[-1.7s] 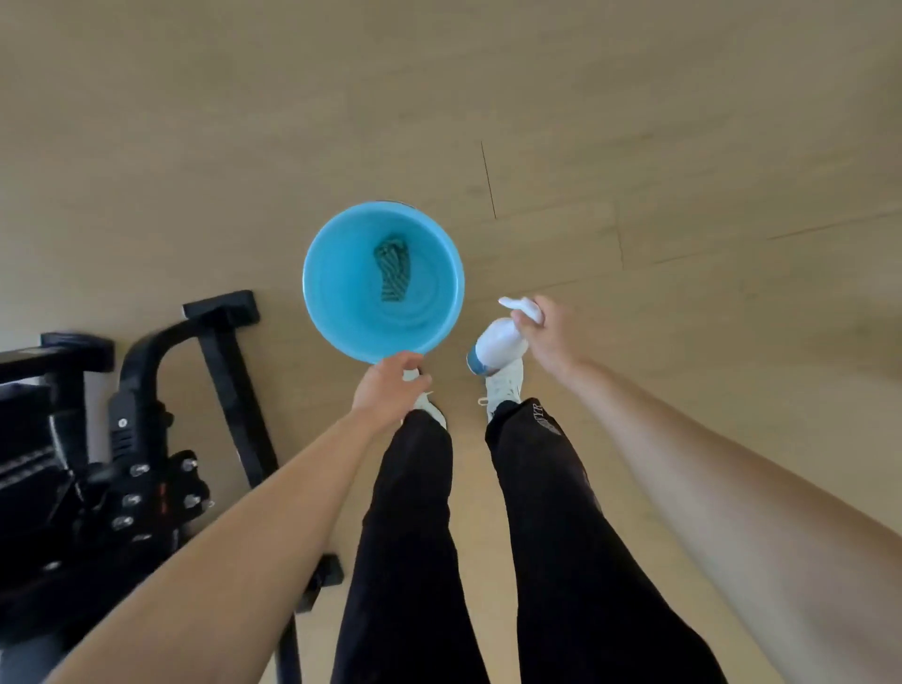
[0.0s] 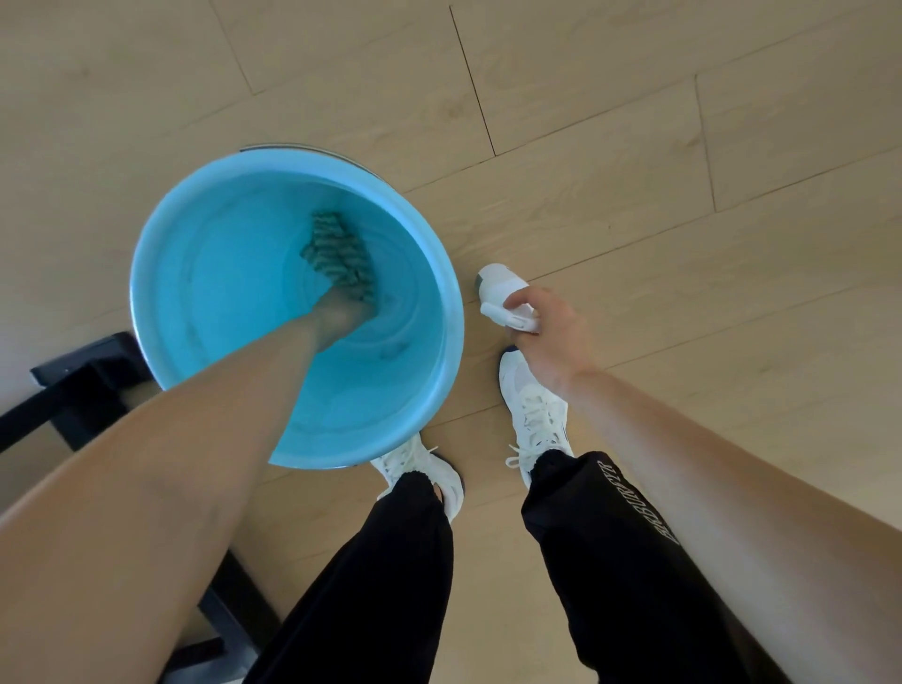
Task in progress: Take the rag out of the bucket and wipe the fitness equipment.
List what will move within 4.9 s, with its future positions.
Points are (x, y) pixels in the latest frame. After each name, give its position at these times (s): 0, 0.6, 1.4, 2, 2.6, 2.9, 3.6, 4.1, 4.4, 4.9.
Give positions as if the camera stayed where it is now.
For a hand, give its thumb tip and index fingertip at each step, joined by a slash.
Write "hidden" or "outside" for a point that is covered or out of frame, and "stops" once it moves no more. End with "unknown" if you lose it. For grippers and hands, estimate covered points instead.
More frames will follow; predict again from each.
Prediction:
green striped rag: (340, 257) (288, 402) hidden hidden hidden hidden hidden hidden hidden hidden
left hand: (376, 305)/(367, 291) (263, 483)/(257, 447) unknown
right hand: (520, 326)/(507, 307) (451, 444)/(443, 374) unknown

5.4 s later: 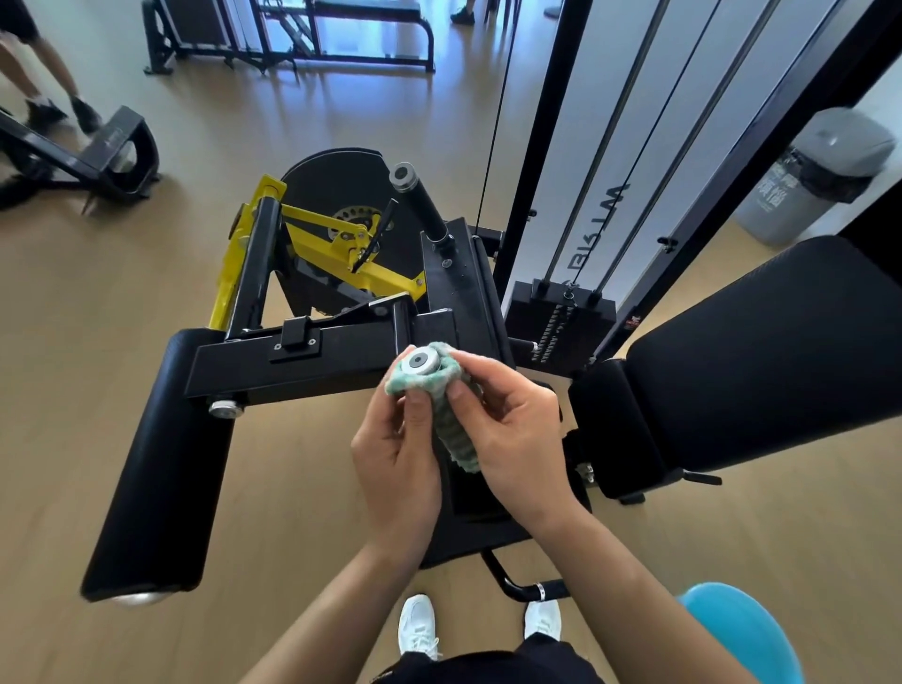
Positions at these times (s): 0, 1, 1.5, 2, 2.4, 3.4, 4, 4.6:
green striped rag: (441, 398) (435, 395) (428, 394) (418, 381) (461, 418) (521, 398) (458, 208) (425, 235)
left hand: (416, 386)/(419, 359) (416, 363)/(426, 347) (409, 365)/(425, 343) (376, 370)/(403, 328) (412, 368)/(424, 338) (409, 360)/(431, 356) (404, 203)/(398, 159) (372, 209)/(397, 166)
right hand: (457, 386)/(451, 355) (445, 360)/(412, 361) (429, 353)/(408, 351) (388, 375)/(403, 370) (443, 442)/(450, 393) (525, 409)/(508, 367) (446, 185)/(447, 162) (430, 199)/(419, 207)

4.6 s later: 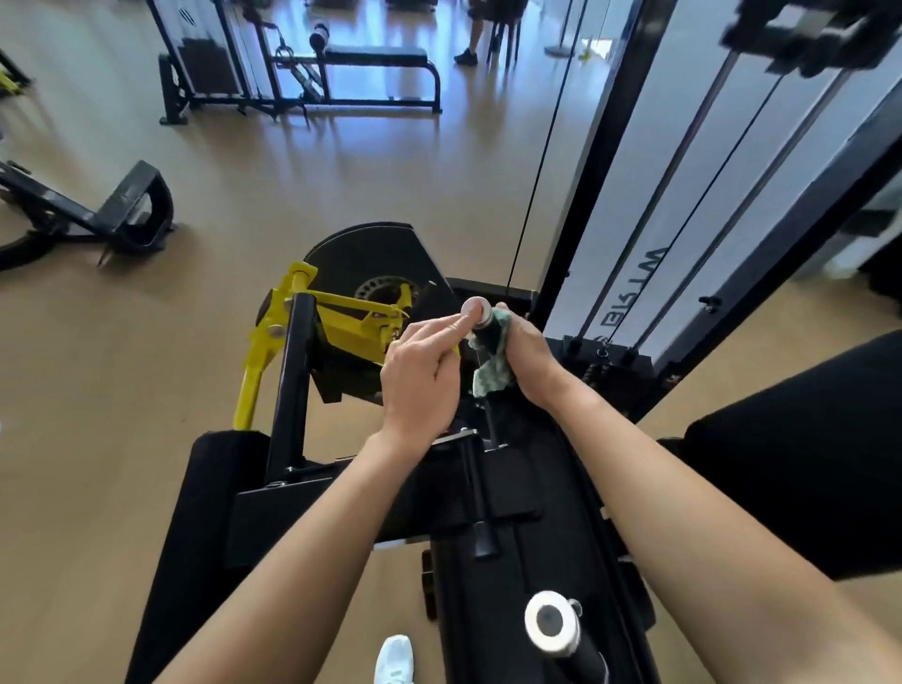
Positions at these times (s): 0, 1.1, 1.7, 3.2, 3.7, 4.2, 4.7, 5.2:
green striped rag: (492, 358) (491, 350) (486, 310) (491, 339) (489, 320) (497, 341) (502, 331) (496, 337)
left hand: (442, 349)/(471, 301) (488, 367)/(491, 370) (485, 344)/(465, 295) (511, 361)/(488, 304) (494, 328)/(504, 299) (488, 330)/(487, 269) (479, 307)/(482, 287) (473, 310)/(478, 291)
right hand: (496, 317)/(485, 328) (489, 340)/(498, 339) (496, 328)/(502, 305) (503, 393)/(514, 341) (502, 392)/(512, 340) (483, 337)/(491, 295) (505, 335)/(493, 311) (489, 338)/(499, 333)

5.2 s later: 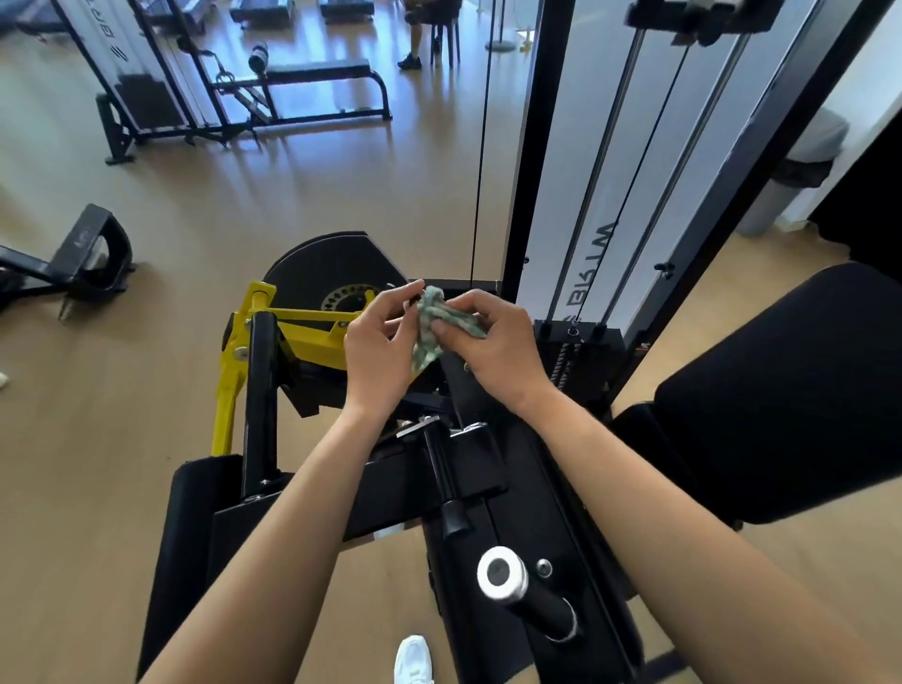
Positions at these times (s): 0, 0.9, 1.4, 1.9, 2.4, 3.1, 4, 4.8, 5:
green striped rag: (440, 324) (562, 586) outside outside (652, 673) (638, 678) (647, 670) (637, 676) (655, 671)
left hand: (414, 302)/(418, 284) (537, 608)/(509, 541) outside outside outside (648, 675)/(648, 666) (644, 664)/(649, 660) (630, 675)/(629, 670) (658, 659)/(665, 654)
right hand: (432, 326)/(441, 320) (577, 614)/(563, 585) outside outside (677, 670)/(647, 640) (653, 671)/(631, 658) (658, 676)/(635, 661) (643, 681)/(620, 665) (668, 669)/(648, 653)

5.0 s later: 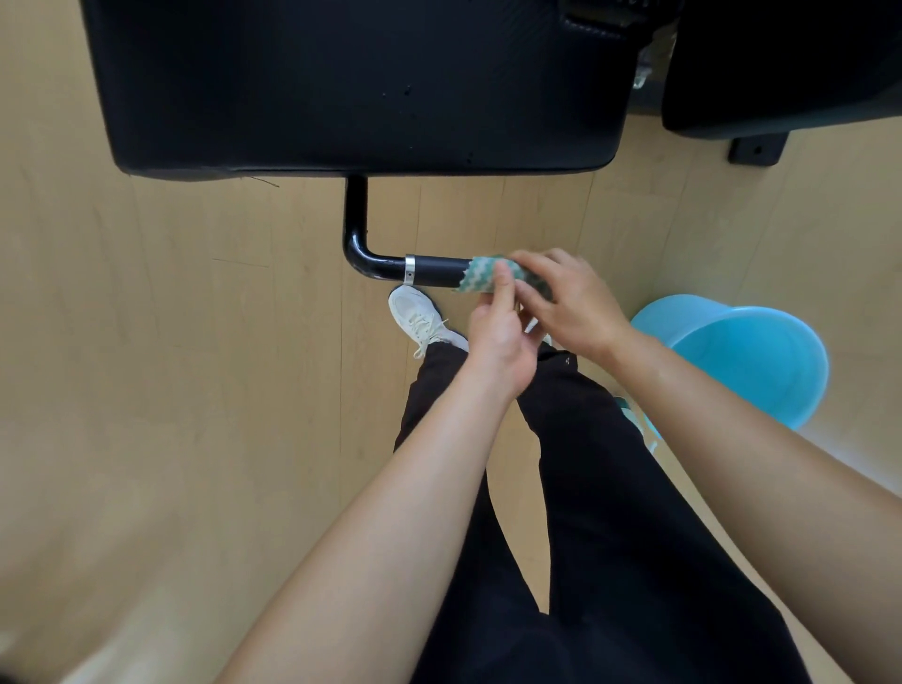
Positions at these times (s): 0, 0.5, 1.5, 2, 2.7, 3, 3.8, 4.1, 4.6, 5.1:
green striped rag: (493, 276) (426, 270) (526, 248) (508, 251) outside outside outside outside outside outside
left hand: (504, 265)/(526, 266) (405, 262)/(417, 260) (407, 266)/(404, 254) (408, 268)/(406, 257) outside outside outside outside outside outside
right hand: (512, 282)/(510, 255) (423, 275)/(407, 244) (476, 255)/(470, 268) (539, 269)/(517, 262) outside outside outside outside outside outside

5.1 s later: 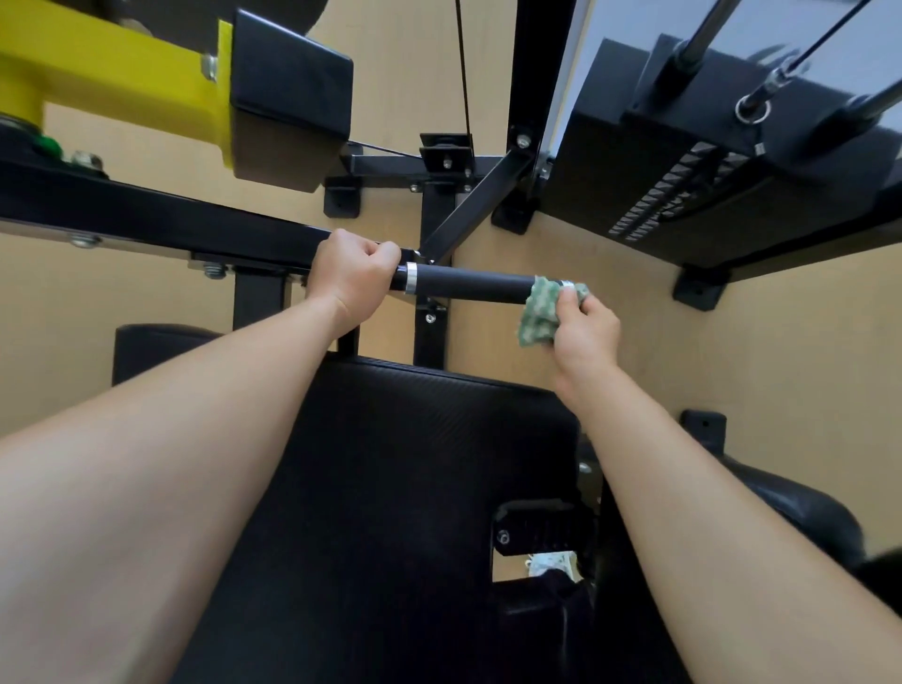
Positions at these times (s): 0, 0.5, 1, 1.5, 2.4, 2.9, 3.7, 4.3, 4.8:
green striped rag: (545, 309) (430, 303) (423, 292) (519, 241) (447, 248) (481, 465) outside hidden hidden
left hand: (388, 249)/(388, 282) (384, 252)/(376, 284) (383, 254)/(368, 281) (383, 248)/(380, 282) (379, 254)/(369, 282) (387, 268)/(362, 262) outside unknown
right hand: (567, 290)/(551, 291) (447, 285)/(443, 291) (432, 279)/(433, 284) (510, 260)/(504, 253) (466, 316)/(434, 256) (486, 470)/(479, 434) outside unknown

